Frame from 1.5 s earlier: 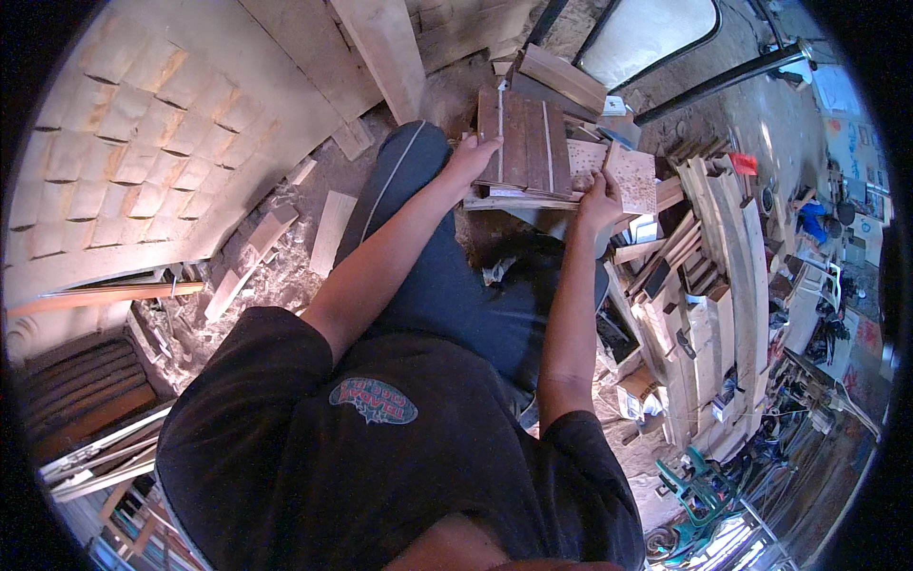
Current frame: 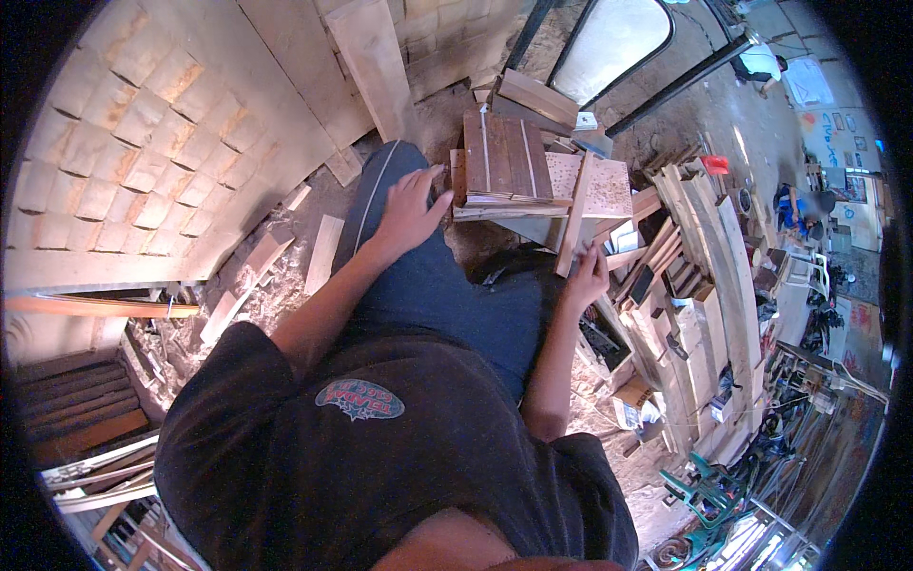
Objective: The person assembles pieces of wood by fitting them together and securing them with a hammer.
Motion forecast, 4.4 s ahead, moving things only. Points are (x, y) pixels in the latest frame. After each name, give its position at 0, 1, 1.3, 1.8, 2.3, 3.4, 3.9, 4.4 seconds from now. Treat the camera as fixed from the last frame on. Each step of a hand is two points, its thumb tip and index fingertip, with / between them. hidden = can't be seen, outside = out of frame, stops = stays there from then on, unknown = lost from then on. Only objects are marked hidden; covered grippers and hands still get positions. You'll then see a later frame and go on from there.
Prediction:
left hand: (449, 195)/(435, 171) (478, 151)/(484, 158) (480, 163)/(480, 157) (469, 162)/(467, 154) (468, 159)/(470, 153) (476, 168)/(479, 162) (472, 169)/(475, 159) (471, 164)/(476, 155)
right hand: (596, 250)/(597, 242) (577, 177)/(565, 173) (592, 189)/(567, 181) (582, 180)/(561, 178) (566, 186)/(564, 178) (546, 201)/(560, 181) (542, 204)/(560, 179) (537, 205)/(559, 179)

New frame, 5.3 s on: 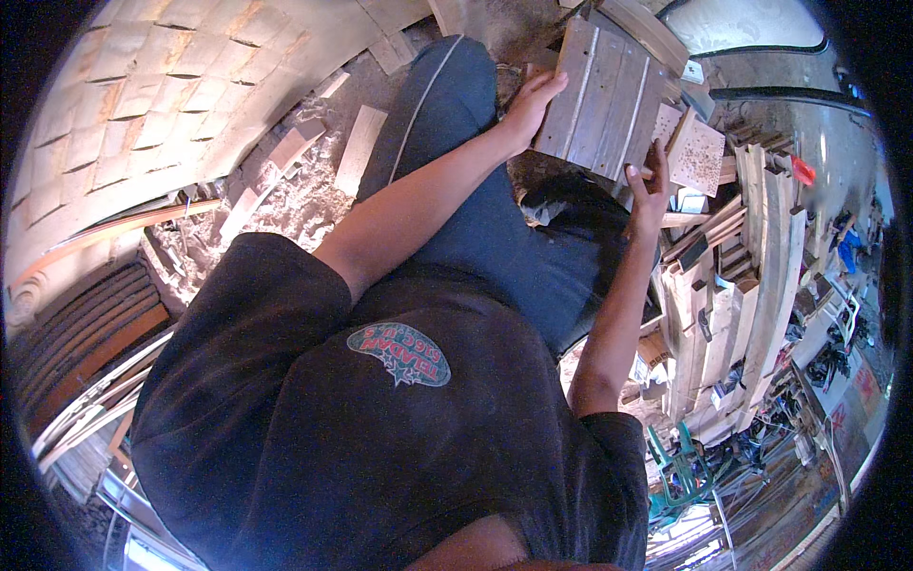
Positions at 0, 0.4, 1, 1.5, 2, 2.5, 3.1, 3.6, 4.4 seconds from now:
dark slatted wooden panel with two pale stripes: (601, 100) (606, 100) (587, 86) (536, 27) (546, 34) (549, 39) (484, 80) (375, 89) (368, 79)
short thin light wooden plank: hidden hidden hidden (577, 148) (575, 160) (552, 163) (518, 183) (431, 183) (431, 183)
left hand: (563, 74)/(574, 81) (570, 77)/(583, 78) (545, 63)/(558, 63) (474, 22)/(495, 20) (481, 20)/(504, 19) (489, 25)/(505, 25) (416, 56)/(441, 60) (319, 100)/(339, 88) (314, 95)/(337, 81)
right hand: (628, 165)/(656, 142) (635, 159)/(659, 143) (660, 153)/(640, 147) (639, 156)/(645, 144) (636, 180)/(642, 165) (611, 170)/(613, 166) (565, 205)/(573, 195) (528, 170)/(531, 168) (608, 132)/(615, 128)

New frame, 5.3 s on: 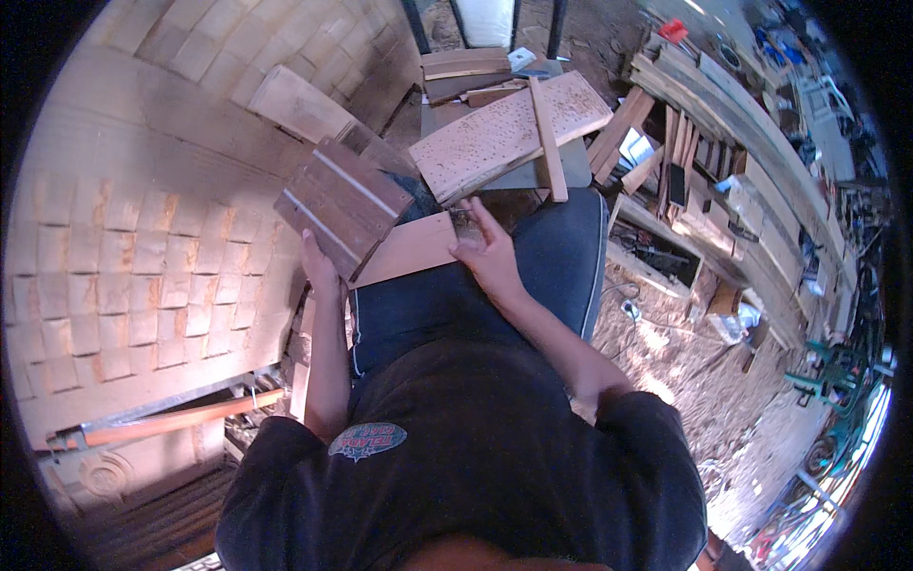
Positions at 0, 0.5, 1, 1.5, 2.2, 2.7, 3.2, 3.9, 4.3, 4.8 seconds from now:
dark slatted wooden panel with two pale stripes: (342, 208) (389, 199) (347, 222) (360, 216) (377, 201) (453, 133) (452, 129) (453, 143) stops
short thin light wooden plank: (402, 250) (437, 260) (411, 267) (419, 264) (435, 252) (517, 227) (516, 228) stops
left hand: (308, 231)/(323, 221) (337, 219)/(354, 212) (313, 253)/(326, 242) (321, 242)/(337, 235) (335, 223)/(346, 217) (404, 136)/(421, 137) (412, 134)/(428, 135) (429, 148)/(437, 151) (461, 164)/(457, 151) (463, 170)/(454, 150)
right hand: (455, 248)/(475, 201) (487, 257)/(515, 214) (462, 239)/(477, 198) (513, 180)/(508, 173) (473, 227)/(493, 177) (574, 225)/(601, 194) (568, 221)/(592, 193) (563, 217)/(582, 189) stops

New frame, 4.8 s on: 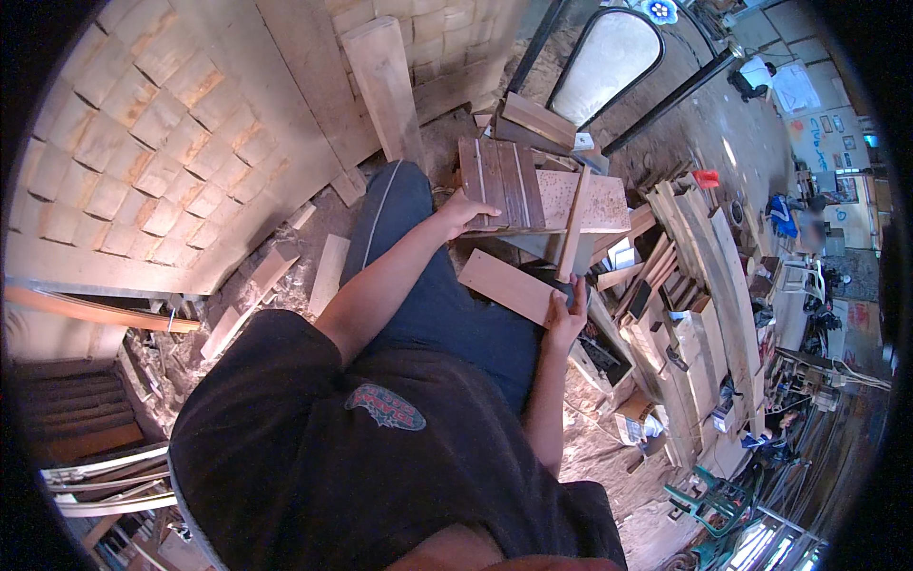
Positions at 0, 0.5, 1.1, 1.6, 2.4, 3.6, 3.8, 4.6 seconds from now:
dark slatted wooden panel with two pale stripes: (501, 184) (502, 186) (494, 142) (516, 119) (554, 162) (560, 202) (526, 201) (510, 184)
short thin light wooden plank: (511, 288) (510, 289) (521, 284) (571, 255) hidden hidden (577, 211) (577, 211)
left hand: (497, 214)/(495, 191) (497, 208)/(495, 191) (486, 178)/(473, 157) (481, 192)/(465, 139) (552, 251)/(515, 180) (548, 271)/(523, 206) (510, 242)/(498, 204) (501, 193)/(496, 188)
right hand: (557, 293)/(579, 277) (557, 293)/(580, 277) (570, 296)/(591, 282) (605, 221)/(618, 218) (633, 267)/(702, 217) (648, 311)/(658, 284) (613, 304)/(624, 295) (544, 264)/(545, 263)

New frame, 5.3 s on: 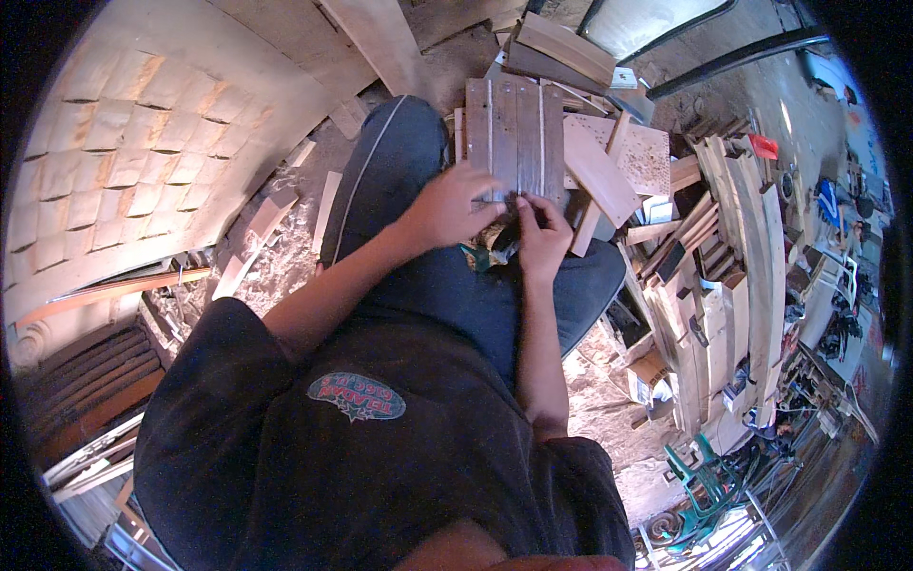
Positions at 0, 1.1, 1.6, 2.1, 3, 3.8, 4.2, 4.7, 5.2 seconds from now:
hammer with long wooden handle: (603, 174) (611, 182) (621, 179) (649, 186) (652, 213) (641, 216) (663, 275) (610, 335) (575, 299)
small metal nail: (515, 197) (490, 176) hidden hidden hidden (505, 178) (507, 179) (514, 179) (515, 177)
left hand: (495, 195)/(484, 172) (498, 175)/(492, 170) (480, 148)/(479, 149) (477, 141)/(473, 145) (493, 136)/(487, 140) (510, 180)/(509, 175) (514, 183)/(512, 175) stops
right hand: (525, 202)/(529, 198) (586, 207)/(581, 214) (612, 223)/(622, 226) (641, 237)/(647, 241) (603, 220)/(622, 210) (598, 216)/(599, 209) (601, 270)/(605, 253) (574, 329)/(571, 318) (543, 305)/(547, 298)

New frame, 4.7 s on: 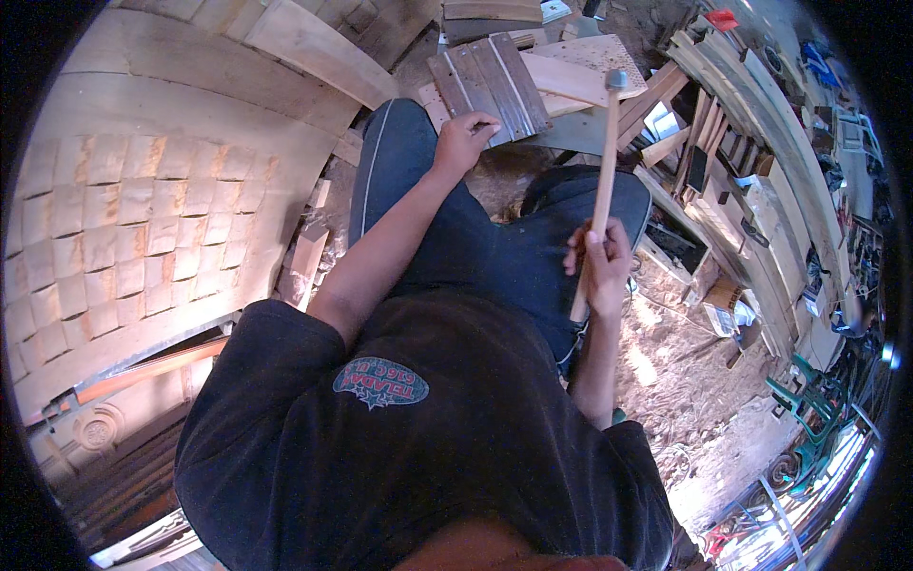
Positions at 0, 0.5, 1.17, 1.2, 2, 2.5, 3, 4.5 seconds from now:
hammer with long wooden handle: (605, 186) (561, 170) (544, 163) (544, 163) (536, 172) (537, 172) (536, 170) (530, 168)
right hand: (594, 225)/(589, 219) (557, 218)/(560, 212) (557, 225)/(563, 214) (557, 225)/(563, 215) (556, 226)/(563, 217) stops

